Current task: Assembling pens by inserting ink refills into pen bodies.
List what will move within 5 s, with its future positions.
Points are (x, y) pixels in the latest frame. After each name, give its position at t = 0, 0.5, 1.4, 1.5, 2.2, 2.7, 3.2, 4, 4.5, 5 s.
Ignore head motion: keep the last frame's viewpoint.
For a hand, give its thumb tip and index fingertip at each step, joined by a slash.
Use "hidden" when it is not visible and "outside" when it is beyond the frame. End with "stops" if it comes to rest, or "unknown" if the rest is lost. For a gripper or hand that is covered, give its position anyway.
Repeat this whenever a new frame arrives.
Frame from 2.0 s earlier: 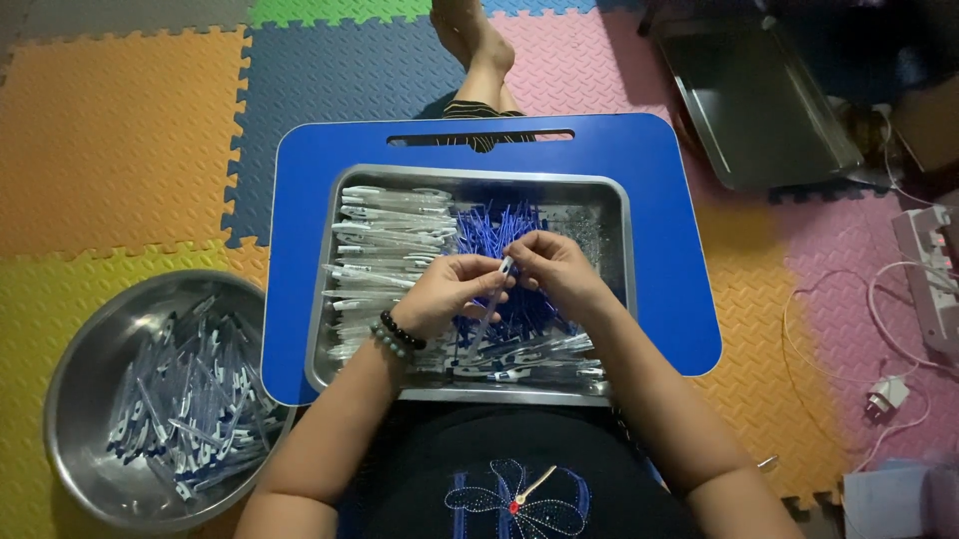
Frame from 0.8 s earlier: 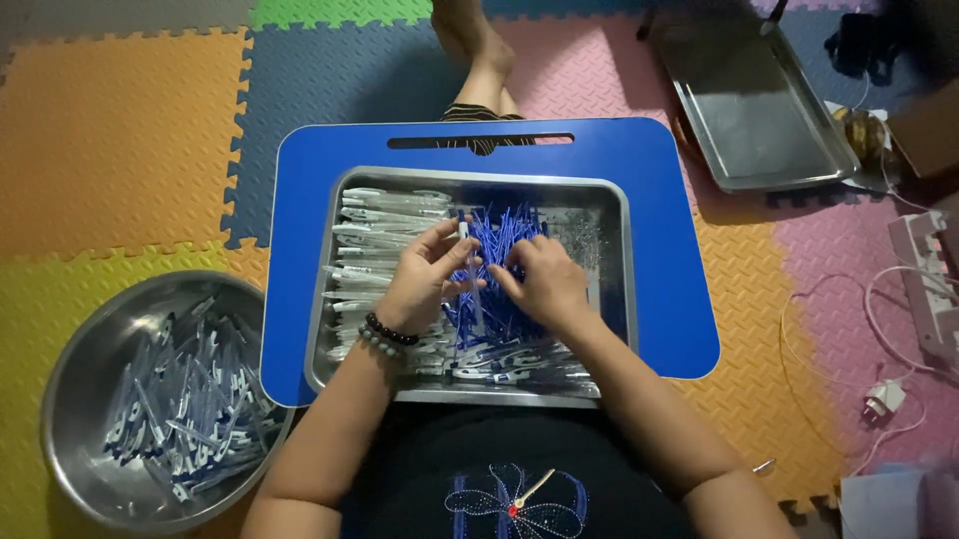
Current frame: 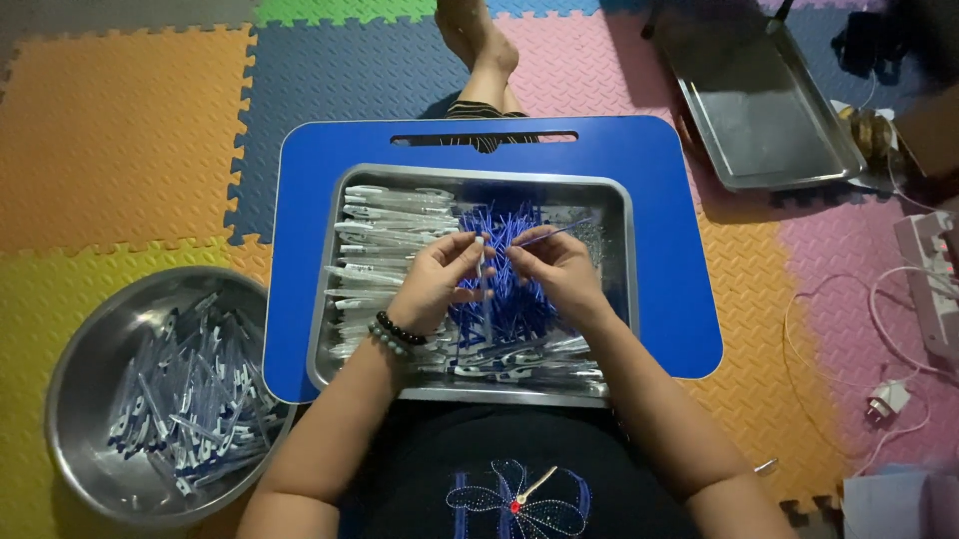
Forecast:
clear pen body with white clip: (484, 280) (485, 284) (483, 276) (483, 275) (496, 299) (504, 289) (500, 289) (501, 289) (498, 290) (464, 286)
thin blue ink refill: (535, 240) (537, 271) (527, 305) (527, 305) hidden hidden hidden hidden hidden hidden
left hand: (480, 241)/(483, 235) (477, 239)/(482, 232) (487, 246)/(482, 237) (484, 242)/(483, 237) (507, 284)/(500, 274) (509, 301)/(511, 283) (505, 294)/(510, 280) (503, 294)/(509, 282) (503, 295)/(505, 273) (484, 261)/(491, 269)
right hand: (508, 253)/(514, 244) (489, 276)/(496, 264) (491, 276)/(496, 281) (492, 275)/(497, 281) (506, 257)/(512, 266) (529, 240)/(526, 250) (552, 224)/(539, 237) (528, 248)/(526, 251) (531, 241)/(530, 226) (510, 260)/(496, 264)

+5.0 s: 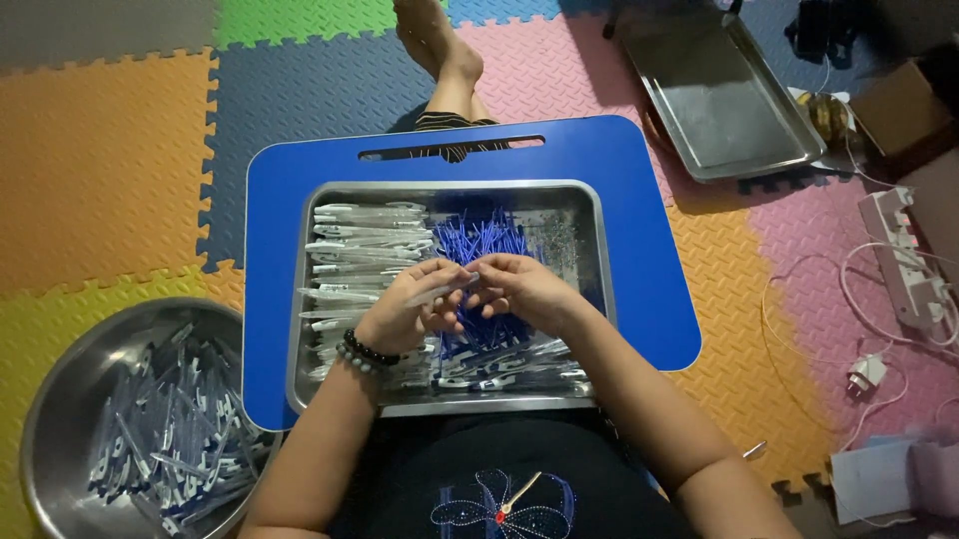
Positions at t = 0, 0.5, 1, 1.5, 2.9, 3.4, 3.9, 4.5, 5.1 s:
thin blue ink refill: hidden (486, 261) (577, 203) (584, 212) (529, 244) (513, 267) (505, 278) hidden hidden
left hand: (456, 266)/(464, 274) (448, 266)/(456, 270) (377, 223)/(348, 186) (375, 283)/(386, 260) (454, 239)/(451, 245) (451, 241)/(446, 248) (456, 245)/(442, 249) (459, 248)/(453, 243) (484, 279)/(480, 273)
right hand: (483, 264)/(470, 268) (499, 245)/(481, 245) (565, 200)/(558, 199) (576, 212)/(573, 214) (485, 262)/(494, 249) (469, 281)/(479, 269) (471, 283)/(478, 277) (487, 266)/(494, 226) (493, 247)/(489, 252)

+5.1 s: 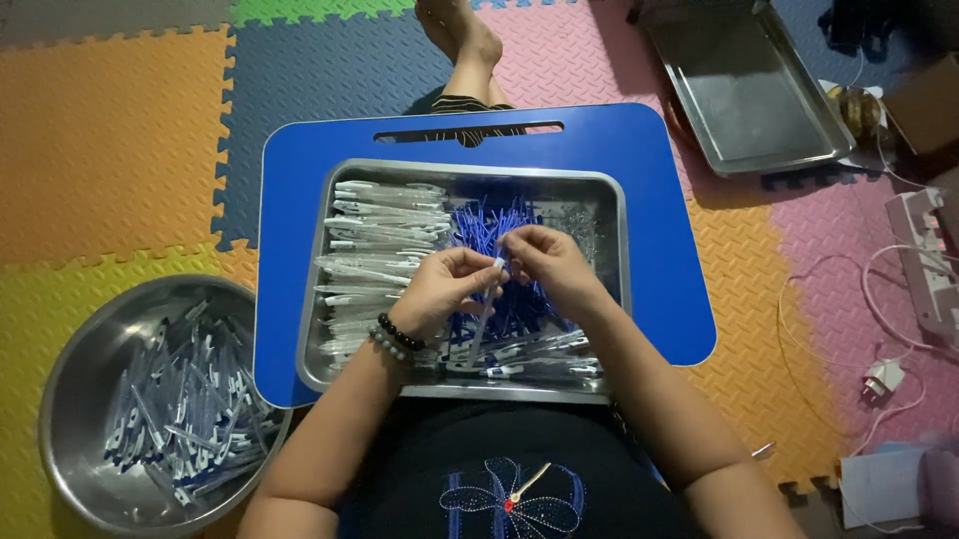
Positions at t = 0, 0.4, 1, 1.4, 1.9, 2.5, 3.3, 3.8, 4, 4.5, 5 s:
clear pen body with white clip: (487, 307) (477, 314) (466, 296) (461, 299) (423, 279) (384, 258) (361, 262) stops
clear pen body with white clip: hidden hidden hidden hidden hidden hidden hidden (507, 284) (497, 270) (485, 280) (480, 280)
thin blue ink refill: hidden hidden hidden (500, 253) (612, 191) (616, 198) (628, 189) (611, 192) (544, 222) (516, 217) (514, 248)
left hand: (499, 270)/(495, 264) (487, 264)/(494, 255) (481, 255)/(487, 254) (478, 259)/(483, 255) (346, 217)/(344, 201) (357, 262)/(350, 250) (456, 342)/(461, 347) (491, 286)/(488, 268) (478, 231)/(480, 236) (460, 246)/(466, 242) (467, 242)/(465, 235)
right hand: (509, 237)/(504, 242) (533, 221)/(526, 218) (505, 249)/(494, 255) (515, 238)/(508, 241) (596, 197)/(598, 195) (603, 205)/(600, 206) (614, 196)/(608, 197) (573, 206)/(578, 200) (503, 241)/(514, 229) (486, 248)/(492, 231) (485, 266)/(493, 251)

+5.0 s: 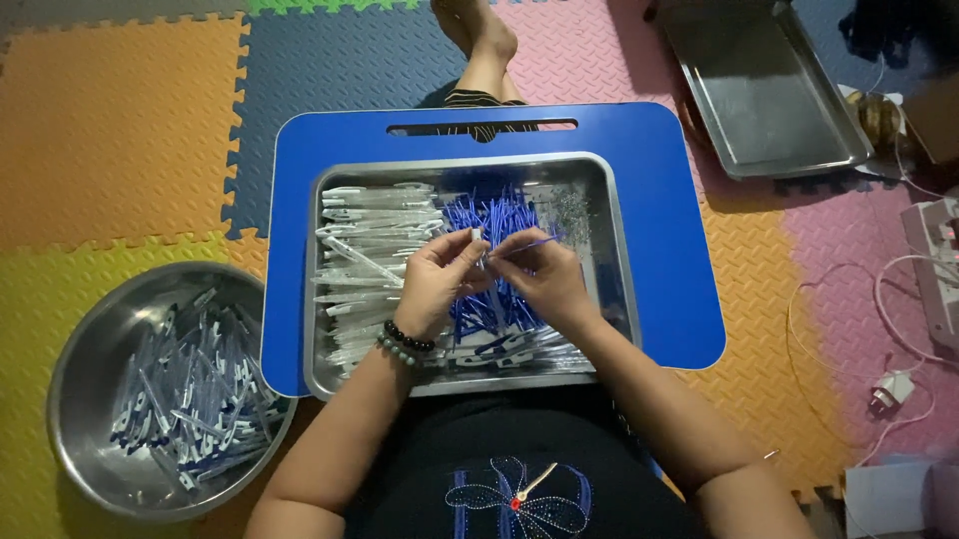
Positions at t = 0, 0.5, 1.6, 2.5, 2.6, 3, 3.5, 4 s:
clear pen body with white clip: (489, 279) (490, 286) (494, 306) (485, 316) (483, 314) (450, 310) (453, 314) (450, 304)
thin blue ink refill: (524, 247) (531, 257) hidden hidden (510, 248) (516, 259) (503, 282) (491, 312)
left hand: (477, 240)/(475, 233) (481, 244)/(478, 236) (500, 262)/(501, 257) (496, 276)/(502, 246) (495, 276)/(499, 247) (493, 276)/(493, 267) (488, 276)/(491, 261) (473, 281)/(478, 269)
right hand: (495, 265)/(503, 250) (494, 270)/(504, 261) (509, 243)/(504, 253) (540, 221)/(534, 224) (523, 236)/(514, 240) (537, 229)/(525, 241) (517, 245)/(499, 255) (495, 272)/(484, 283)

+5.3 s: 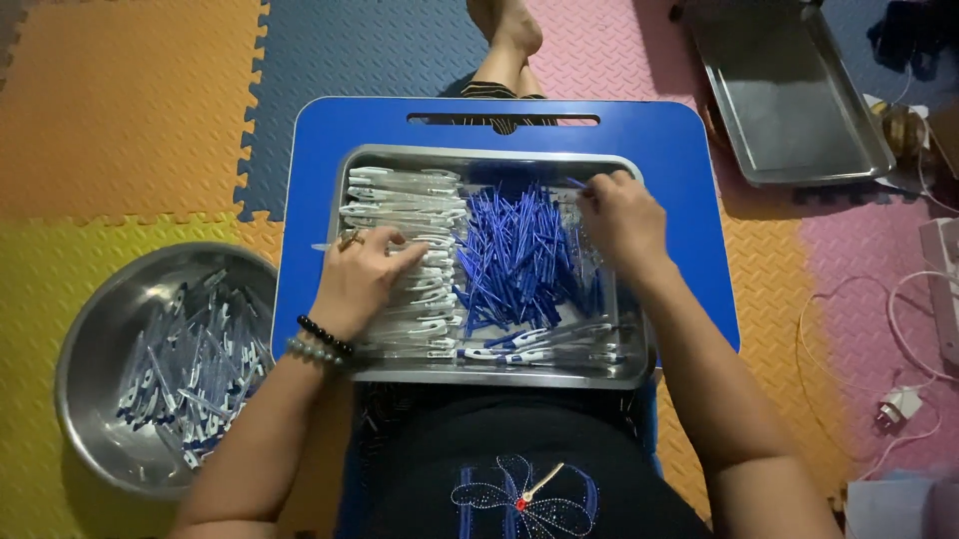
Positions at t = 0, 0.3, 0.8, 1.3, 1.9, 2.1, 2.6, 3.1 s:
clear pen body with white clip: hidden hidden hidden (527, 292) (504, 271) (505, 273) (505, 271) (504, 259)
thin blue ink refill: (578, 184) (600, 186) (617, 186) (607, 206) (555, 248) (554, 252) (550, 258) (544, 280)
left hand: (412, 254)/(418, 250) (432, 263)/(435, 229) (509, 317)/(509, 309) (520, 295)/(520, 282) (483, 223)/(495, 212) (486, 227)/(497, 217) (493, 232)/(501, 217) (501, 241)/(500, 220)
right hand: (584, 202)/(593, 196) (609, 200)/(605, 196) (605, 196)/(599, 219) (571, 212)/(569, 208) (515, 258)/(523, 244) (512, 267)/(519, 252) (510, 268)/(522, 254) (507, 262)/(511, 262)

